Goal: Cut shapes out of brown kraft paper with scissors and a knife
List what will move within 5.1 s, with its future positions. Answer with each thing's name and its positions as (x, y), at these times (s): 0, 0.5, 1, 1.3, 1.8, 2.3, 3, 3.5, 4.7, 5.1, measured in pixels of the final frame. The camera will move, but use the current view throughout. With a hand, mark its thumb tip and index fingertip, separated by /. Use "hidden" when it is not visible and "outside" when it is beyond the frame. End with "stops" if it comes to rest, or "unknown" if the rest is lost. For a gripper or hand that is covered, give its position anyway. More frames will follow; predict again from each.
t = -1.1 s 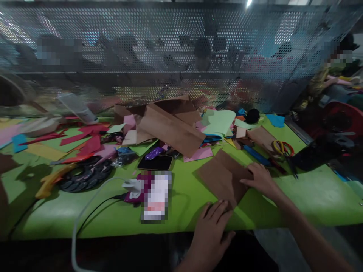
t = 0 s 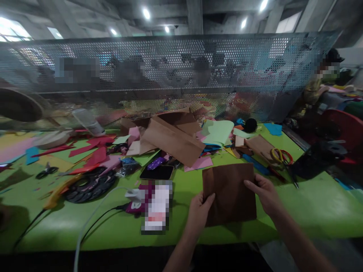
large folded brown kraft paper sheet: (229, 193) (230, 206) (229, 202) (229, 201) (229, 203) (229, 210) (223, 214) (214, 209) (209, 211) (210, 208)
small brown kraft paper piece: (261, 147) (261, 147) (261, 147) (261, 147) (261, 147) (261, 147) (261, 147) (261, 147) (271, 132) (265, 134)
left hand: (217, 193)/(217, 191) (215, 196)/(219, 199) (206, 182)/(204, 179) (206, 182)/(206, 181) (206, 181)/(204, 183) (218, 201)/(221, 187) (218, 209)/(219, 189) (211, 200)/(209, 184) (207, 195)/(207, 181) (235, 161)/(238, 156)
right hand: (244, 181)/(241, 176) (237, 181)/(236, 169) (239, 178)/(236, 175) (242, 178)/(238, 175) (242, 179)/(239, 177) (236, 184)/(243, 190) (229, 206)/(226, 184) (233, 204)/(231, 181) (279, 142)/(273, 135) (277, 144)/(269, 140)

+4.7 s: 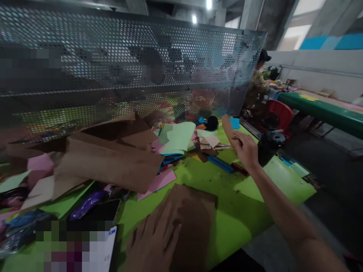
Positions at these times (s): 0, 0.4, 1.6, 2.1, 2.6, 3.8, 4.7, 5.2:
small brown kraft paper piece: (229, 131) (224, 134) (217, 144) (213, 148) (225, 133) (226, 137) (225, 137) (224, 139)
left hand: (171, 227)/(170, 206) (200, 170)/(202, 163) unknown
right hand: (237, 141)/(231, 134) (236, 143)/(229, 139) (222, 161)/(212, 156) (220, 169)/(210, 163) (240, 149)/(232, 141) stops

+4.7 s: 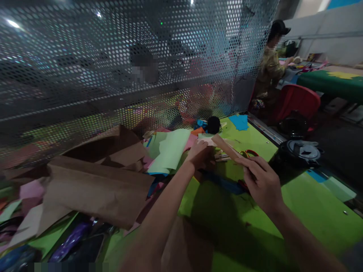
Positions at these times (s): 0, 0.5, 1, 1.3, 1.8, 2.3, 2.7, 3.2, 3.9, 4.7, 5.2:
large folded brown kraft paper sheet: (187, 248) (187, 248) (187, 248) (187, 248) (186, 251) (203, 242) (207, 246) (209, 262) outside outside outside
small brown kraft paper piece: (228, 150) (227, 151) (228, 150) (225, 153) (229, 159) stops
yellow pencil: hidden hidden (186, 138) (170, 134) (230, 220) (231, 207) (209, 221) (179, 223) (183, 217) (175, 245) (182, 229)
left hand: (209, 158)/(211, 152) (205, 151)/(207, 152) (188, 144)/(190, 143) (179, 142)/(182, 142) (211, 271)/(210, 243) outside/(184, 257) outside/(187, 256) outside/(189, 252) outside/(162, 253) outside unknown
right hand: (248, 168)/(235, 160) (245, 167)/(235, 158) (242, 166)/(233, 158) (226, 175)/(222, 166) (222, 207)/(211, 215) (228, 201)/(221, 204) (196, 223)/(200, 222) (165, 229)/(169, 227) (170, 225)/(180, 221) (161, 256)/(175, 247) (168, 239)/(177, 230)

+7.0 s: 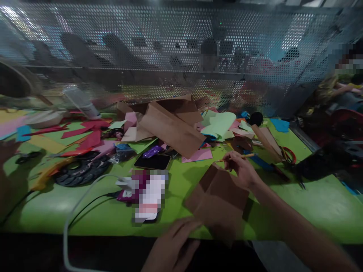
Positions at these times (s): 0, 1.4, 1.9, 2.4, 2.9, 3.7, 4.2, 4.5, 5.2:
large folded brown kraft paper sheet: (219, 202) (221, 204) (220, 203) (221, 202) (222, 202) (226, 203) (231, 207) stops
yellow pencil: (235, 158) (220, 162) (221, 161) (226, 161) (234, 157) (268, 179) (259, 173) (255, 172) (253, 174)
left hand: (198, 226)/(206, 209) (221, 201)/(217, 177) (220, 200)/(217, 178) (220, 200)/(217, 179) (219, 199)/(221, 180) (226, 201)/(224, 183) (235, 204)/(230, 185) (236, 205)/(237, 187) (236, 206)/(236, 186)
right hand: (230, 154)/(226, 161) (215, 167)/(218, 169) (216, 167)/(218, 169) (220, 164)/(223, 167) (226, 159)/(229, 161) (252, 177)/(255, 181) (245, 172)/(248, 175) (243, 173)/(246, 176) (242, 174)/(243, 176)

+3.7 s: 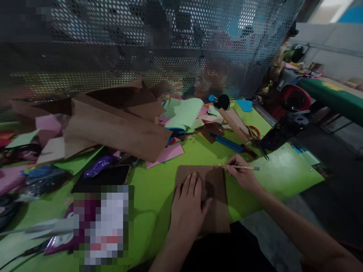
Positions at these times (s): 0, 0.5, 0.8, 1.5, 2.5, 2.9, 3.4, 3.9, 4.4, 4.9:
large folded brown kraft paper sheet: (204, 199) (209, 203) (209, 204) (210, 204) (210, 203) (210, 202) (209, 203) (209, 197) (204, 197) (200, 194)
yellow pencil: (239, 167) (229, 163) (226, 162) (224, 164) (229, 166) (227, 166) (224, 166) (242, 168) (244, 173) (248, 179)
left hand: (205, 196)/(201, 177) (214, 196)/(207, 177) (215, 197)/(213, 178) (215, 197)/(213, 177) (216, 197)/(213, 177) (215, 196)/(213, 177) (214, 196)/(213, 178) (206, 194)/(211, 177) (199, 197)/(207, 182) (185, 183)/(164, 164)
right hand: (226, 165)/(229, 168) (219, 162)/(222, 164) (217, 163)/(220, 165) (216, 164)/(217, 166) (221, 165)/(224, 168) (219, 163)/(221, 167) (215, 165)/(217, 167) (233, 165)/(226, 161) (210, 174)/(208, 161) (210, 166)/(214, 161)

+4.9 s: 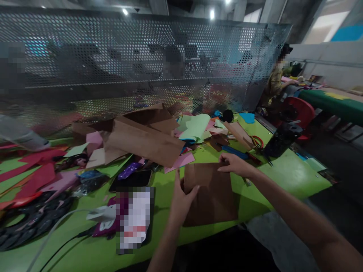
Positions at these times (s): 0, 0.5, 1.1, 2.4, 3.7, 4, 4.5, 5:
large folded brown kraft paper sheet: (210, 193) (206, 185) (203, 187) (231, 207) (213, 185) (207, 189) stops
scissors with yellow and red handles: (259, 146) (257, 143) (258, 145) (227, 165) (230, 150) (248, 164) (246, 178) (246, 178)
left hand: (197, 184)/(180, 168) (197, 175)/(192, 173) (194, 178)/(190, 176) (215, 190)/(218, 190) (200, 181)/(197, 176) (193, 182)/(190, 176) stops
right hand: (218, 170)/(221, 165) (257, 150)/(255, 151) (257, 154)/(257, 149) (251, 150)/(250, 154) (230, 161)/(226, 153) (252, 168)/(241, 158) (250, 189)/(232, 173) (249, 189)/(231, 172)

